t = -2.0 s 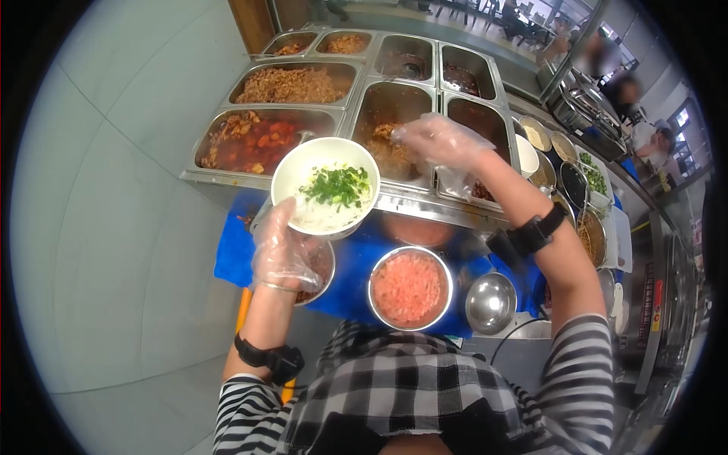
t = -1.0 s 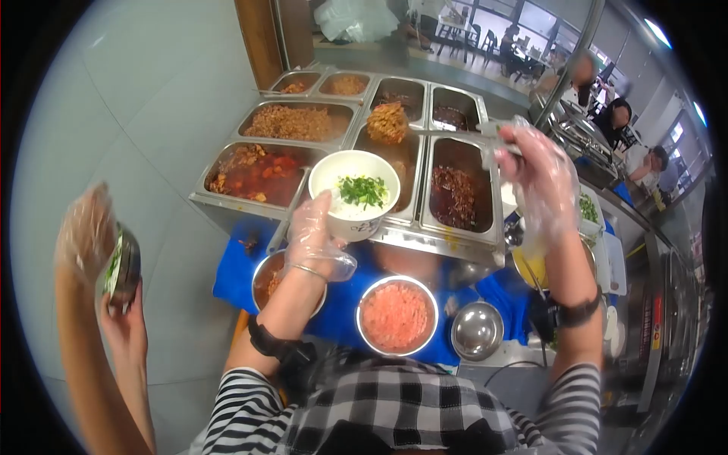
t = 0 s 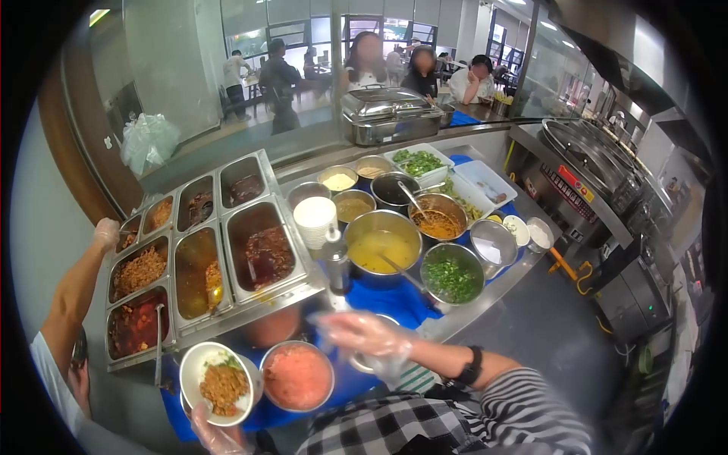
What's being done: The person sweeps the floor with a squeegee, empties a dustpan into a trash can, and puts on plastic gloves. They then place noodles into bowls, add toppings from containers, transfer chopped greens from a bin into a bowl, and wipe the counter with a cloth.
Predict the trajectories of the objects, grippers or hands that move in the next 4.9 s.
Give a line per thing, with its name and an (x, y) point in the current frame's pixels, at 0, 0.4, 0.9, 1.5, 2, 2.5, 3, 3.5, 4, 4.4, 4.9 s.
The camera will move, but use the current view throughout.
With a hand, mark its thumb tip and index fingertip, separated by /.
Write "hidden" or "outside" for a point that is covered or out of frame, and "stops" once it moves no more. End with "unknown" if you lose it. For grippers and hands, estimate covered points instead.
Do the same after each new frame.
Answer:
small white paper bowl: (220, 383) (399, 365) (506, 289) (559, 191) (534, 204) stops
white paper order slips: hidden hidden hidden hidden (460, 72) (460, 72) (449, 96) (544, 126) (571, 136) stops
left hand: (195, 404)/(204, 382) (383, 378)/(378, 365) (494, 289)/(478, 283) (506, 224)/(499, 225) (459, 111)/(446, 125) (434, 91)/(419, 102) (419, 100)/(415, 102) (510, 148)/(506, 148) (530, 155)/(524, 151) (535, 155)/(528, 154) (526, 151)/(518, 146)
right hand: (330, 338)/(318, 318) (469, 363)/(453, 338) (530, 295)/(511, 288) (571, 203)/(562, 200) (549, 207)/(543, 211) (553, 227)/(547, 230) (552, 219)/(547, 224) (542, 158)/(531, 158) (538, 166)/(533, 168) (542, 171)/(538, 172) (545, 172)/(536, 167)

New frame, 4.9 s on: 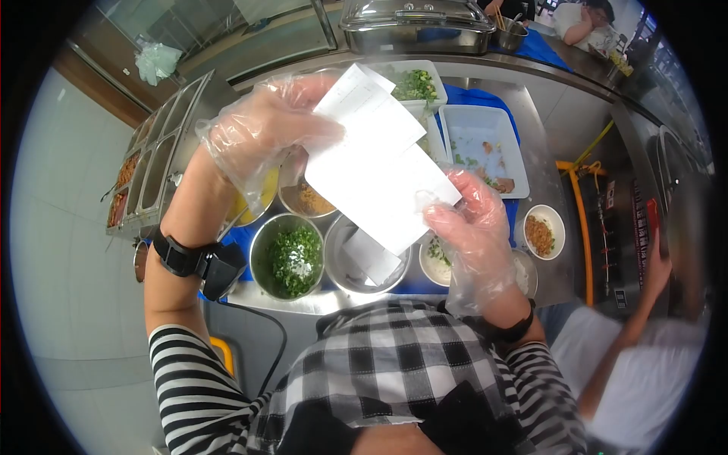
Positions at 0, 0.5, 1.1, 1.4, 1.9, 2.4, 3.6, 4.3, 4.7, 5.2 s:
white paper order slips: (378, 159) (375, 158) (381, 156) (374, 158) (369, 176) (378, 252) hidden hidden hidden (310, 255)
large white paper bowl: (437, 259) (437, 259) (437, 259) (437, 259) (437, 259) (437, 259) (306, 268) (154, 291) (152, 288) (121, 248)
left hand: (337, 129)/(357, 106) (328, 125)/(343, 100) (331, 126)/(345, 97) (329, 132)/(345, 101) (334, 155)/(357, 117) (360, 262)/(369, 233) (269, 299)/(253, 260) (134, 303)/(144, 291) (134, 300)/(143, 290) (106, 259)/(116, 248)
right hand: (432, 208)/(423, 179) (428, 212)/(422, 177) (424, 214)/(422, 178) (422, 215)/(418, 180) (425, 226)/(414, 190) (474, 215)/(473, 197) (315, 285)/(321, 296) (123, 221)/(124, 204) (117, 205)/(125, 202) (123, 209)/(127, 205)

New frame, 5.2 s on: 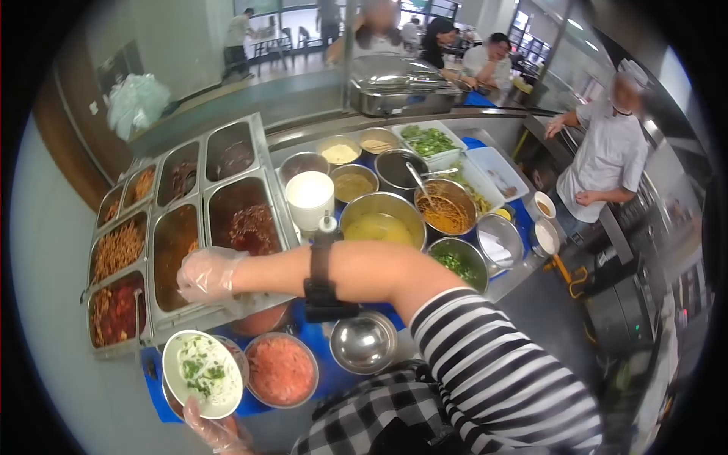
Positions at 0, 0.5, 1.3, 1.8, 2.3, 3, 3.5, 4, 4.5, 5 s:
metal serving ladle: (191, 270) (197, 282) (251, 228) (262, 215) (221, 182) (261, 243) (268, 260) stops
large white paper bowl: (202, 373) (178, 346) (168, 344) (156, 334) (168, 271) (171, 283) (431, 255) (481, 272) (576, 253) (576, 253)
steel bowl of white noodles: (546, 235) (546, 235) (546, 235) (546, 235) (546, 235) (546, 235) (546, 235) (546, 235) (546, 235) (442, 305)
left hand: (188, 403)/(184, 378) (168, 366)/(173, 349) (164, 357)/(174, 340) (152, 346)/(166, 324) (160, 266)/(170, 265) (161, 292)/(171, 269) (409, 268)/(420, 249) (477, 277)/(475, 269) (483, 321)/(474, 318) (429, 302)/(439, 295)
right hand: (196, 292)/(198, 287) (219, 310)/(215, 309) (242, 234)/(242, 238) (284, 190)/(279, 193) (252, 138)/(246, 146) (264, 252)/(265, 253) (412, 318)/(406, 302) (438, 330)/(432, 325) (423, 347)/(425, 335) (434, 329)/(428, 328)

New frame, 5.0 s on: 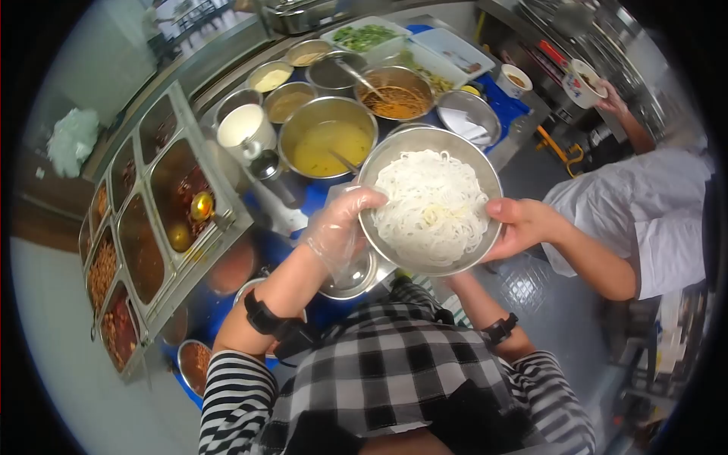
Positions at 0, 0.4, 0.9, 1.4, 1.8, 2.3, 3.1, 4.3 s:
metal serving ladle: (212, 213) (212, 213) (212, 213) (174, 205) (89, 202) (89, 212) (86, 205) (62, 245)
steel bowl of white noodles: (430, 201) (247, 265) (203, 359) (174, 396) (146, 411) (82, 328) (74, 298) (72, 267)
left hand: (376, 196)/(395, 185) (269, 265)/(275, 227) (212, 378)/(212, 353) (191, 415)/(187, 393) (137, 445)/(135, 422) (76, 356)/(81, 337) (67, 317)/(76, 301) (69, 278)/(75, 267)
right hand: (417, 230)/(411, 230) (394, 214)/(390, 212) (232, 256)/(225, 225) (144, 217)/(151, 215) (74, 193)/(78, 187) (77, 224)/(81, 215) (65, 191)/(77, 196) (50, 250)/(55, 249)

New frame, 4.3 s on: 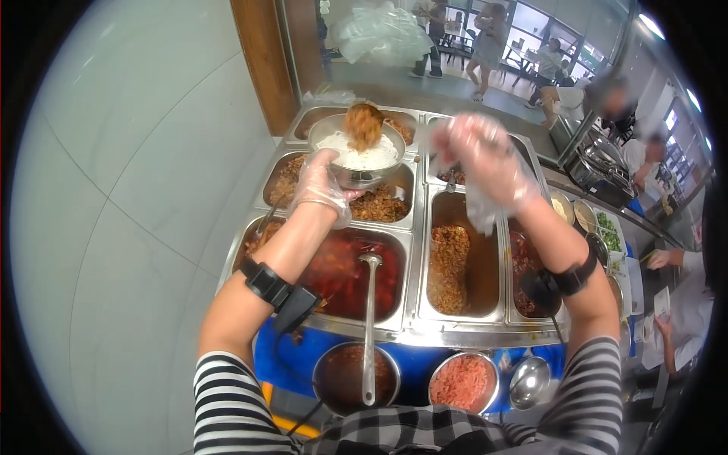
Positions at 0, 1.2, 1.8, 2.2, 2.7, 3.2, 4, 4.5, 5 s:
steel bowl of white noodles: (356, 149) (590, 412) (655, 410) (670, 353) (679, 330) (666, 311) (635, 269) (630, 262) (629, 271)
long thin metal spoon: hidden hidden hidden hidden hidden hidden (589, 209) (579, 210) (577, 232)
left hand: (336, 149)/(338, 145) (555, 415)/(557, 388) (636, 384)/(634, 376) (655, 336)/(653, 330) (660, 317)/(657, 313) (646, 321)/(639, 311) (612, 286)/(599, 276) (604, 278)/(589, 268) (603, 288)/(588, 277)
right hand: (449, 132)/(438, 137) (654, 373)/(654, 351) (590, 451)/(587, 448) (603, 423)/(599, 420) (622, 388)/(617, 387) (642, 266)/(636, 261) (612, 213)/(606, 211) (604, 207)/(599, 208) (604, 224)/(599, 227)

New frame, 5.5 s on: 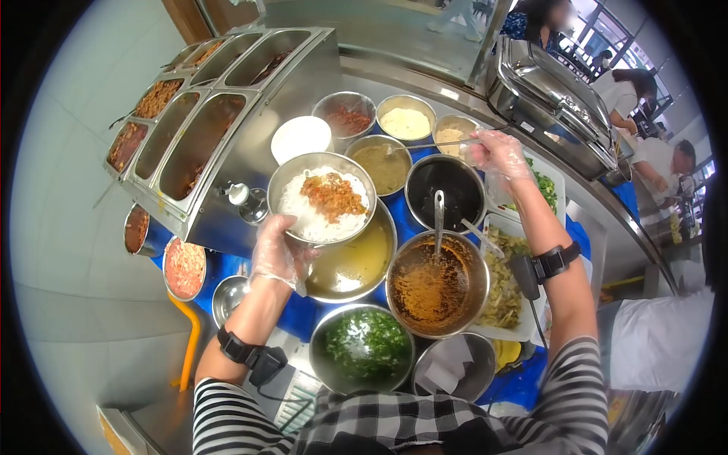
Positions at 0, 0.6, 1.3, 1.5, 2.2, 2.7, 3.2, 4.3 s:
steel bowl of white noodles: (322, 198) (330, 189) (527, 265) (642, 352) (633, 302) (619, 297) (660, 353) hidden
long thin metal spoon: (427, 146) (406, 153) (403, 171) (402, 176) (402, 176) hidden hidden hidden
left hand: (293, 219)/(300, 201) (309, 203)/(321, 189) (439, 244)/(444, 221) (556, 289)/(542, 259) (353, 437)/(341, 420) (355, 431)/(355, 428) (308, 380)/(314, 377) (351, 391)/(347, 383)
right hand: (480, 130)/(471, 137) (505, 142)/(489, 140) (550, 283)/(530, 245) (596, 338)/(584, 305) (623, 301)/(621, 295) (618, 292)/(612, 286) (527, 413)/(519, 405) (393, 441)/(391, 432)

